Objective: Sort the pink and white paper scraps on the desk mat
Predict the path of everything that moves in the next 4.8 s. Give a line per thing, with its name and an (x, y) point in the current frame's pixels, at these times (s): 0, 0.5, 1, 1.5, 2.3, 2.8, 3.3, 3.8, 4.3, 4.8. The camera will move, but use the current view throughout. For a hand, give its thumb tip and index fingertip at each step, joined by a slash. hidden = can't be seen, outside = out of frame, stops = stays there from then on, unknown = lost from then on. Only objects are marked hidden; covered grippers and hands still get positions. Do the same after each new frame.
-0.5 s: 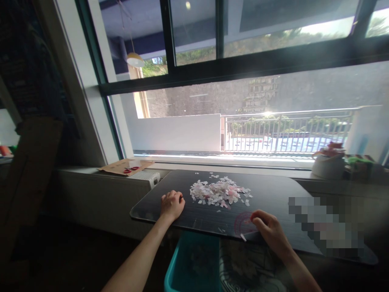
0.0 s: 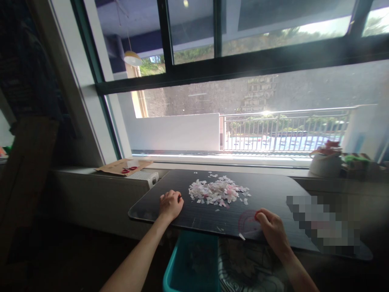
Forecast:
pink transparent protractor: (249, 223) (248, 225) (226, 211) (218, 221) (236, 202) (232, 209) (232, 207) (228, 209) (243, 216) (245, 221)
small white paper scrap: (217, 210) (217, 210) (216, 211) (204, 231) hidden hidden hidden hidden hidden hidden
small white paper scrap: hidden hidden hidden hidden hidden hidden hidden (220, 211) (234, 225) (237, 236)
right hand: (258, 214)/(256, 223) (256, 214)/(254, 224) (233, 212)/(230, 215) (227, 221)/(225, 226) (244, 207)/(241, 204) (240, 209)/(237, 207) (240, 209)/(237, 208) (238, 211)/(234, 209) (253, 214)/(249, 218) (255, 216)/(252, 222)

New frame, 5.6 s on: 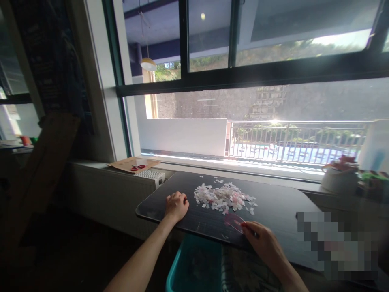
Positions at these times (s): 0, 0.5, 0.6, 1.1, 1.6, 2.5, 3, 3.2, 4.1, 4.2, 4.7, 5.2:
pink transparent protractor: (235, 223) (229, 230) (233, 226) (224, 231) (237, 209) (237, 213) (237, 213) (235, 218) (235, 220) (237, 219) (230, 224) (224, 230)
small pink paper scrap: (228, 221) (215, 229) (215, 228) (211, 237) hidden hidden hidden hidden hidden hidden hidden hidden
small white paper scrap: hidden hidden hidden hidden (226, 213) (226, 213) (226, 213) (224, 219) (224, 222) (224, 221) (217, 227) hidden
right hand: (243, 226)/(239, 228) (242, 231)/(239, 233) (241, 229)/(238, 231) (234, 233)/(231, 237) (244, 213)/(241, 213) (246, 217)/(242, 217) (244, 217)/(240, 217) (245, 219)/(240, 220) (245, 220)/(241, 222) (246, 219)/(243, 222) (240, 224)/(236, 226) (235, 233)/(231, 236)

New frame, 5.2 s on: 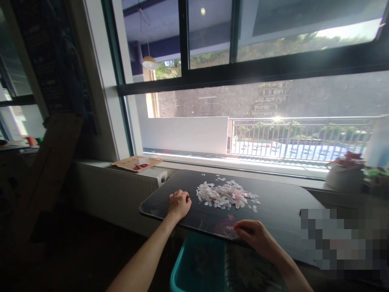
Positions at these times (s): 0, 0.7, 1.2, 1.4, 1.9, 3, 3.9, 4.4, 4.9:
pink transparent protractor: (226, 227) (239, 220) (238, 220) (235, 225) (231, 229) (227, 231) (257, 212) stops
left hand: (188, 198)/(188, 198) (188, 198)/(188, 198) (188, 199)/(189, 198) (189, 199)/(189, 198) (188, 199)/(189, 198) (188, 199)/(189, 198) (194, 205)/(196, 205) (230, 260)/(236, 264) unknown
right hand: (238, 230)/(234, 234) (251, 219)/(247, 221) (247, 221)/(243, 224) (246, 224)/(243, 228) (244, 226)/(240, 231) (239, 232)/(235, 236) (267, 215)/(262, 216) (265, 217)/(260, 218) (265, 219)/(261, 222)

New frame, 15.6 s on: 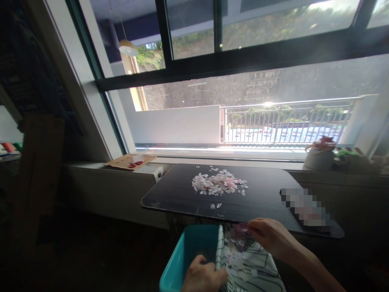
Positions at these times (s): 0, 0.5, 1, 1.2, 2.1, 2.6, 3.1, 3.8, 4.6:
pink transparent protractor: (241, 233) (223, 198) (227, 203) (226, 205) (229, 207) (243, 219) (224, 202) (220, 200) (228, 200)
teal plastic bin: (191, 258) (190, 254) (185, 253) (184, 253) (185, 254) (193, 257) (201, 254) stops
bin with white patterned liner: (249, 260) (244, 254) (238, 253) (237, 254) (238, 253) (245, 257) (253, 255) stops
left hand: (216, 279)/(218, 283) (215, 278)/(214, 279) (210, 276)/(212, 277) (209, 276)/(210, 277) (212, 284)/(210, 277) (217, 285)/(217, 286) (231, 289)/outside (229, 291)/(227, 291) (230, 287)/(224, 290)
right hand: (254, 227)/(253, 236) (232, 199)/(227, 200) (236, 205)/(231, 208) (234, 205)/(230, 207) (237, 208)/(234, 213) (251, 219)/(248, 222) (228, 202)/(225, 204) (226, 201)/(223, 203) (236, 200)/(232, 204)

